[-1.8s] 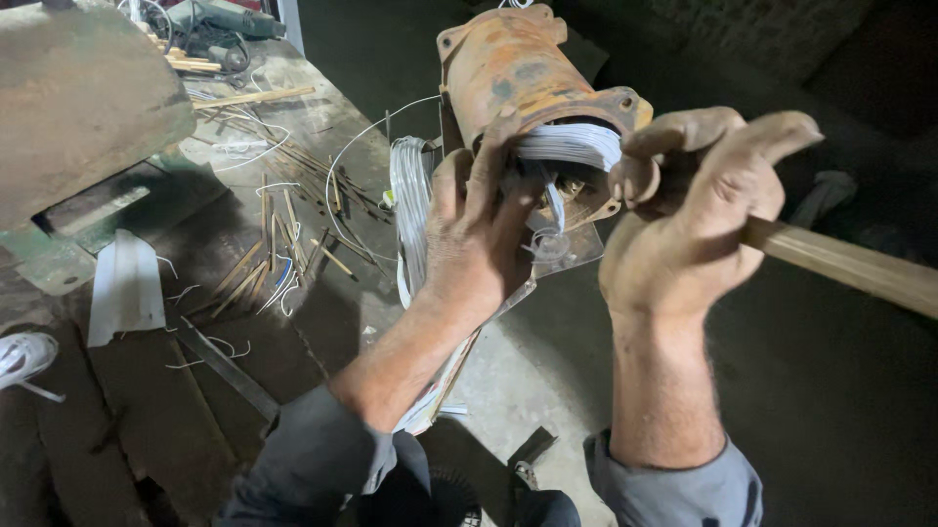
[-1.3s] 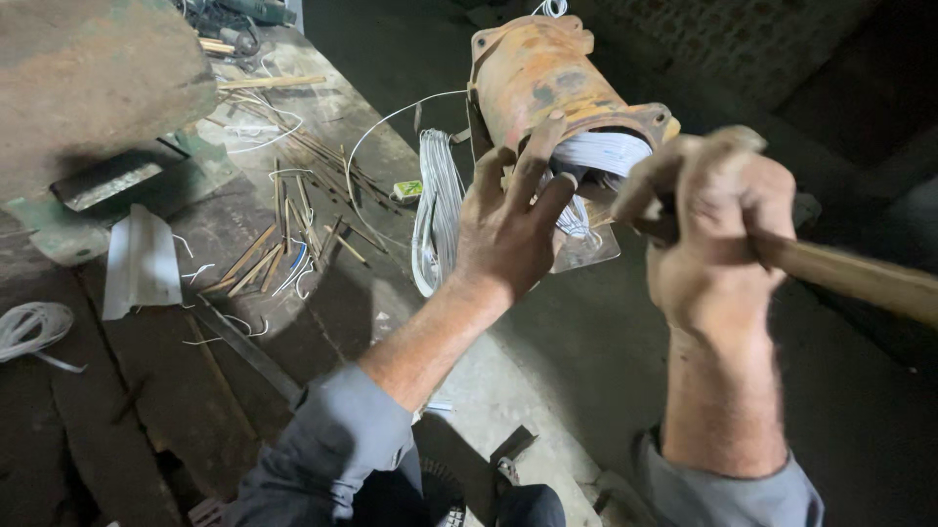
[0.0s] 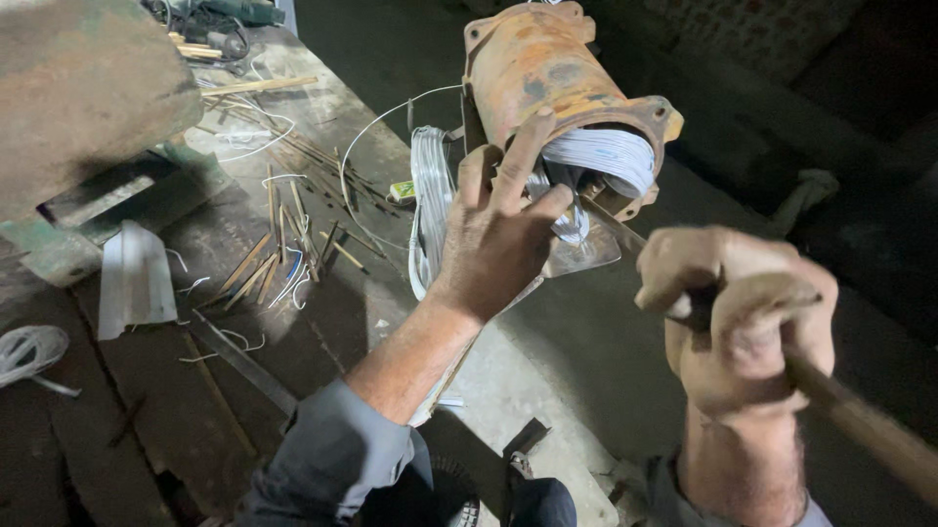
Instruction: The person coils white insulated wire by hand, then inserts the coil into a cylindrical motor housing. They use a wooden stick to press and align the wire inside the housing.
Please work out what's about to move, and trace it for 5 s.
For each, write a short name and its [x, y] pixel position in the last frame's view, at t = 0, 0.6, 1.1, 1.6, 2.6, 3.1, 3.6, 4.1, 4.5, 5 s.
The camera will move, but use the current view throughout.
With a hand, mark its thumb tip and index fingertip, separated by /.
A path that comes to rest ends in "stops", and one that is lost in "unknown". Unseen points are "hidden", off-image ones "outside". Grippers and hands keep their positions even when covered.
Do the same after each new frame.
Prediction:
long flat wooden stick: [696, 300] [729, 292] [703, 267] [701, 243] [700, 222] [696, 262] [639, 269] [624, 275] [654, 254] [704, 244]
left hand: [540, 217]/[562, 198] [541, 226]/[533, 196] [542, 224]/[513, 201] [564, 225]/[555, 192] [549, 240]/[556, 193] [559, 227]/[551, 207] [541, 232]/[514, 219] [551, 235]/[520, 218] [556, 239]/[535, 218] [552, 242]/[535, 216]
right hand: [783, 283]/[676, 297] [891, 348]/[723, 280] [799, 278]/[673, 235] [776, 231]/[668, 209] [754, 169]/[652, 228] [934, 391]/[769, 330] [828, 401]/[682, 364] [678, 416]/[642, 403] [845, 353]/[697, 316] [791, 256]/[820, 206]

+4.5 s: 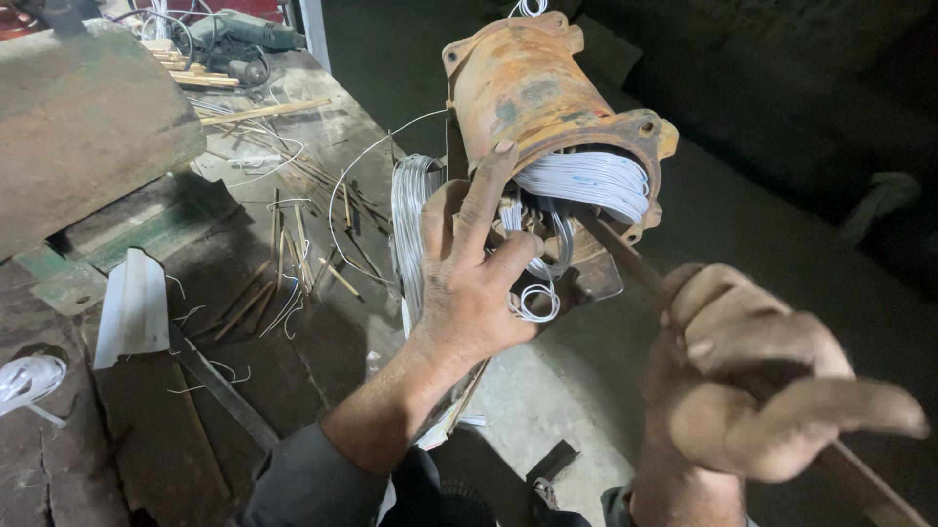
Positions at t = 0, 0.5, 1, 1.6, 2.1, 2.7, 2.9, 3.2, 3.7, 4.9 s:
long flat wooden stick: [663, 296] [717, 291] [783, 264] [700, 304] [707, 257] [679, 335] [734, 356] [749, 383] [739, 392] [721, 330]
left hand: [560, 270]/[535, 248] [557, 272]/[536, 245] [549, 271]/[528, 242] [546, 272]/[545, 238] [559, 274]/[555, 234] [573, 270]/[563, 238] [549, 253]/[554, 235] [550, 264]/[540, 243] [541, 255]/[511, 242] [552, 253]/[542, 156]
right hand: [899, 436]/[714, 369] [827, 309]/[861, 255] [923, 284]/[826, 246] outside/[783, 402] [774, 222]/[661, 244] outside/[769, 442] outside/[834, 477] outside/[854, 524] outside [882, 398]/[725, 308]

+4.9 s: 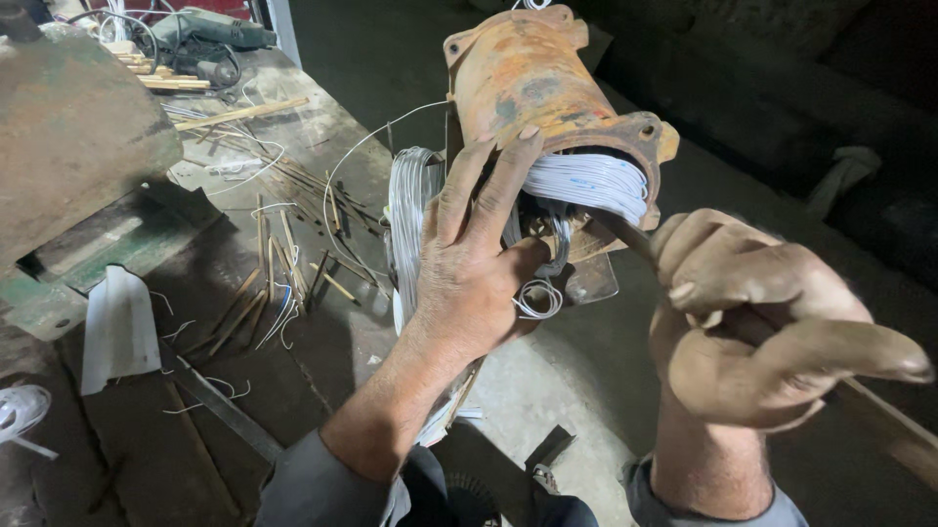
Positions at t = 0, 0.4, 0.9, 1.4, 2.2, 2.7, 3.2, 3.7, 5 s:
long flat wooden stick: [725, 315] [723, 318] [734, 292] [698, 294] [689, 307] [631, 289] [637, 308] [707, 314] [729, 333]
left hand: [550, 246]/[537, 150] [554, 243]/[540, 154] [553, 258]/[544, 237] [553, 280]/[525, 258] [545, 261]/[533, 251] [540, 263]/[529, 253] [554, 253]/[532, 253] [555, 262]/[533, 254] [548, 246]/[538, 249]
right hand: [884, 371]/[729, 293] [883, 377]/[705, 289] [856, 342]/[787, 266] outside/[774, 360] [856, 499]/[767, 398] [862, 463]/[689, 399] [751, 479]/[690, 436] [872, 381]/[702, 311] outside/[812, 441]

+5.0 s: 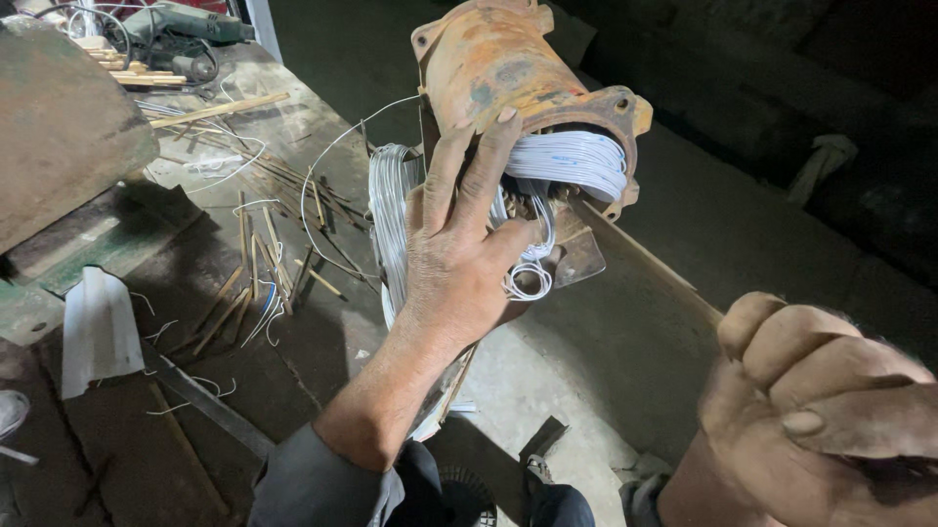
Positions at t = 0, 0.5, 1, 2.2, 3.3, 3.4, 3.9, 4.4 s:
long flat wooden stick: [711, 315] [666, 283] [679, 274] [626, 281] [658, 288] [652, 297] [643, 318] [697, 330]
left hand: [533, 235]/[524, 238] [532, 238]/[526, 239] [542, 251]/[531, 243] [525, 274]/[552, 255] [552, 254]/[556, 248] [549, 255]/[549, 250] [556, 244]/[552, 246] [542, 264]/[538, 238]
right hand: outside/[791, 415] [923, 456]/[742, 357] [918, 404]/[747, 331] [784, 447]/[661, 395] [641, 297]/[604, 285] [624, 290]/[603, 292] [807, 514]/[671, 424] [782, 509]/[753, 458]

